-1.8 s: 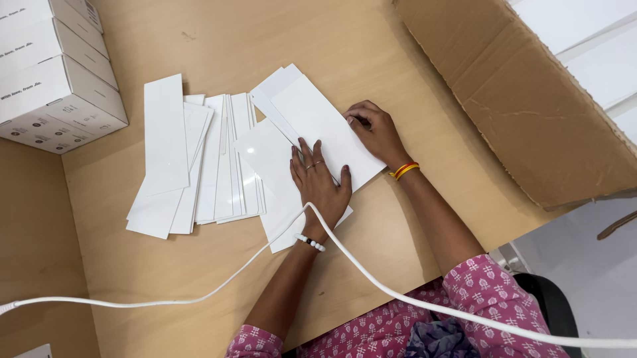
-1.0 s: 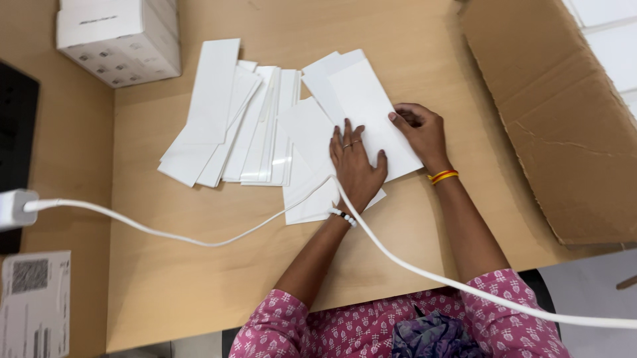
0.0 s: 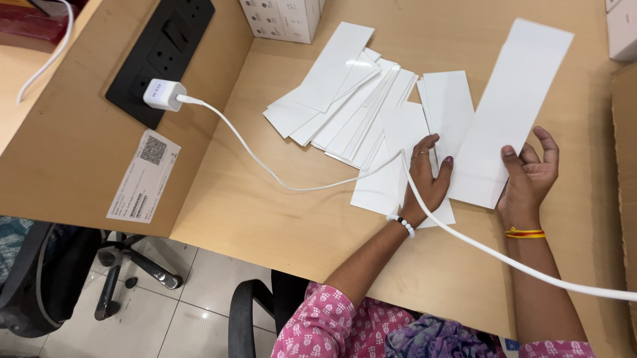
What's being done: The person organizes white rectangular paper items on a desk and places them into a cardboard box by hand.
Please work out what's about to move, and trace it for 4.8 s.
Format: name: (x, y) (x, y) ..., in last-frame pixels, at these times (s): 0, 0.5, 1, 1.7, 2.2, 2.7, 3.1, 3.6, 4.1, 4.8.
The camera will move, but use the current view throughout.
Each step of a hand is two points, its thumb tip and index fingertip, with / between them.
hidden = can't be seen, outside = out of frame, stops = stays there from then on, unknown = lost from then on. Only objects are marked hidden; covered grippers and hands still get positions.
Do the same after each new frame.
stack of white paper sleeves: (510, 113) (556, 94) (477, 117) (475, 121) outside outside outside outside outside outside
left hand: (448, 160)/(436, 136) (430, 164)/(435, 154) (437, 169)/(422, 137) (455, 187)/(432, 141) (619, 199)/(620, 153) outside outside outside outside (520, 164)/(503, 126)
right hand: (504, 146)/(535, 129) (537, 129)/(562, 119) (460, 154)/(466, 150) (471, 167)/(478, 158) outside outside outside outside outside (529, 162)/(569, 144)

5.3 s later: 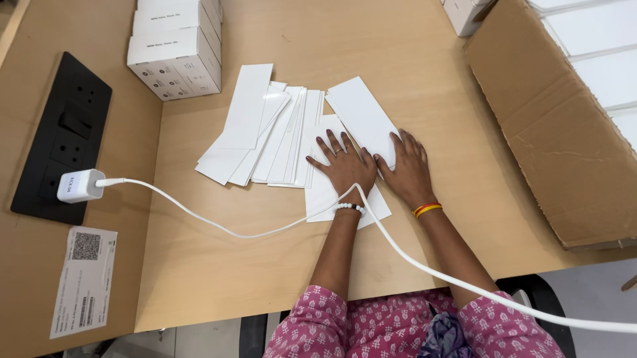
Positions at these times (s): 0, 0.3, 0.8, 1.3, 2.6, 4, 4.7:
stack of white paper sleeves: (364, 119) (367, 118) (374, 119) (369, 116) (376, 119) (400, 105) (385, 162)
left hand: (364, 152)/(340, 134) (362, 153)/(343, 134) (352, 160)/(334, 142) (339, 164)/(317, 148) (343, 168)/(323, 151) (356, 163)/(340, 144) (334, 145)/(307, 134)
right hand: (377, 158)/(396, 135) (375, 160)/(396, 134) (377, 151)/(399, 131) (373, 160)/(402, 128) (388, 152)/(421, 120) (428, 145)/(438, 143) (430, 166)/(431, 159)

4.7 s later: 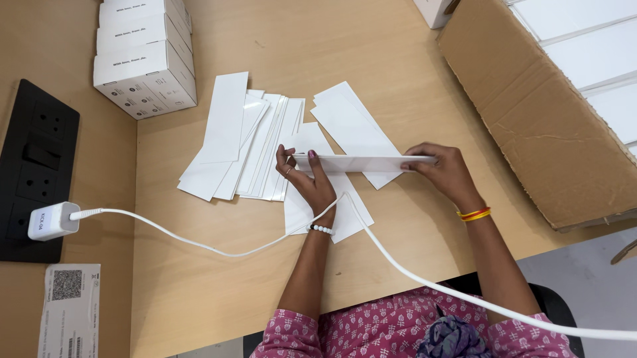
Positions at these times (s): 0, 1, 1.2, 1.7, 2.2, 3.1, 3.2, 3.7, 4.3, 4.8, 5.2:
stack of white paper sleeves: (363, 163) (379, 160) (380, 160) (399, 160) (378, 145) (436, 122) (483, 99) (620, 25) (616, 51) (606, 50) hidden
left hand: (310, 152)/(282, 143) (323, 148)/(322, 151) (325, 147)/(322, 149) (342, 159)/(338, 152) (310, 163)/(303, 152) (320, 166)/(338, 159) (316, 167)/(332, 159) (327, 160)/(343, 153) (333, 156)/(351, 153) (335, 154)/(354, 153) (370, 168)/(376, 166)
right hand: (407, 164)/(407, 157) (411, 158)/(423, 144) (413, 157)/(425, 143) (432, 148)/(451, 141) (457, 155)/(461, 140) (434, 145)/(454, 121) (480, 122)/(511, 100) outside outside (625, 55)/outside unknown

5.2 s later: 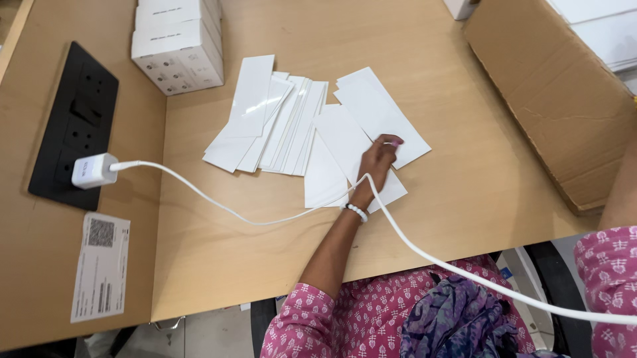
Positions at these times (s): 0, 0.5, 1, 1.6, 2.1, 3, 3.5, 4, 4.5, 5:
fanned pile of white paper sleeves: (269, 119) (269, 119) (266, 117) (319, 119) (316, 123) (306, 142) (304, 146) (299, 150) stops
stack of white paper sleeves: hidden hidden hidden (379, 94) (396, 103) (416, 115) (446, 84) (359, 145) (360, 140) (364, 143)
glossy white paper sleeve: (356, 157) (359, 156) (353, 155) (372, 145) (399, 163) (399, 163) (399, 163) hidden hidden hidden
left hand: (395, 145)/(400, 145) (338, 135)/(330, 118) (276, 122)/(227, 114) (412, 145)/(381, 120) (354, 132)/(325, 111) (309, 165)/(276, 152) (339, 157)/(318, 143) (356, 149)/(341, 138) (373, 158)/(344, 138) (362, 148)/(352, 138)

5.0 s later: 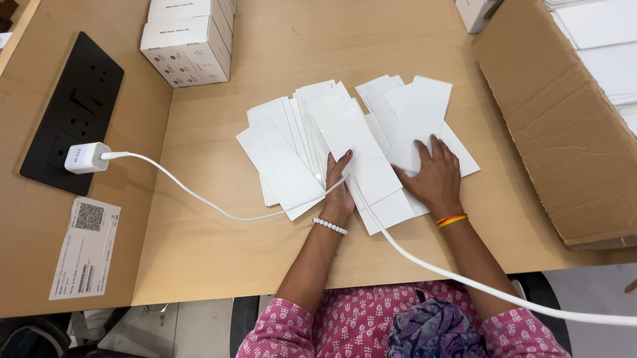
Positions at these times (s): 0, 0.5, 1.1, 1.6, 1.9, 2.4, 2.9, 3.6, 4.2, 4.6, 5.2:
stack of white paper sleeves: (355, 147) (358, 146) (362, 152) (365, 155) (368, 155) (369, 139) (378, 152) (377, 131) (387, 140) (385, 145) (389, 148)
white paper sleeve: (420, 124) (451, 93) hidden hidden hidden hidden hidden hidden hidden hidden hidden
white paper sleeve: (453, 149) (453, 149) (453, 149) (424, 127) (422, 132) (397, 135) hidden hidden hidden hidden hidden
left hand: (351, 152)/(344, 141) (350, 154)/(349, 145) (350, 147)/(345, 139) (356, 148)/(348, 139) (360, 148)/(351, 137) (379, 153)/(344, 133) (377, 154)/(353, 136) (371, 143)/(356, 128) (312, 137)/(309, 128) (331, 144)/(320, 133) (329, 143)/(324, 138)
right hand: (393, 168)/(420, 142) (464, 139)/(468, 141) (399, 186)/(406, 180) (423, 163)/(464, 138) (445, 154)/(458, 143) (421, 166)/(428, 154) (435, 164)/(422, 151) (422, 172)/(441, 143) (441, 141)/(460, 110) (426, 144)/(438, 124) (431, 142)/(439, 129)

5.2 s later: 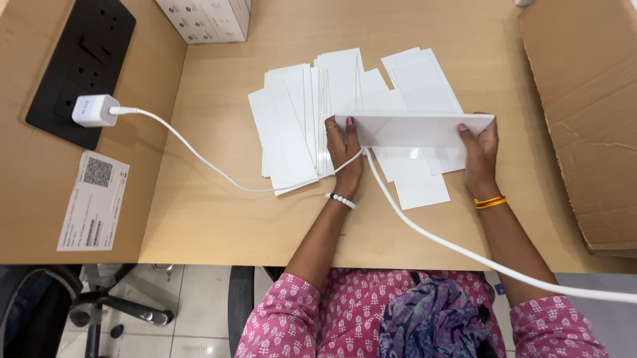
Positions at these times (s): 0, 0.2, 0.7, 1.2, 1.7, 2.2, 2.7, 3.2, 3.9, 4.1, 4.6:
stack of white paper sleeves: (413, 130) (418, 128) (452, 97) outside outside outside outside outside outside stops
left hand: (350, 119)/(345, 114) (351, 123)/(341, 111) (361, 115)/(353, 107) outside outside outside outside outside outside (490, 158)/(498, 125) (407, 151)/(389, 127)
right hand: (460, 128)/(470, 115) (460, 124)/(477, 106) (551, 119)/(521, 108) (459, 108)/(455, 104) (462, 110)/(456, 106) (444, 132)/(442, 133) (445, 134)/(443, 135) (454, 131)/(451, 129) (455, 135)/(452, 132) (452, 136)/(457, 127) (466, 127)/(501, 115)

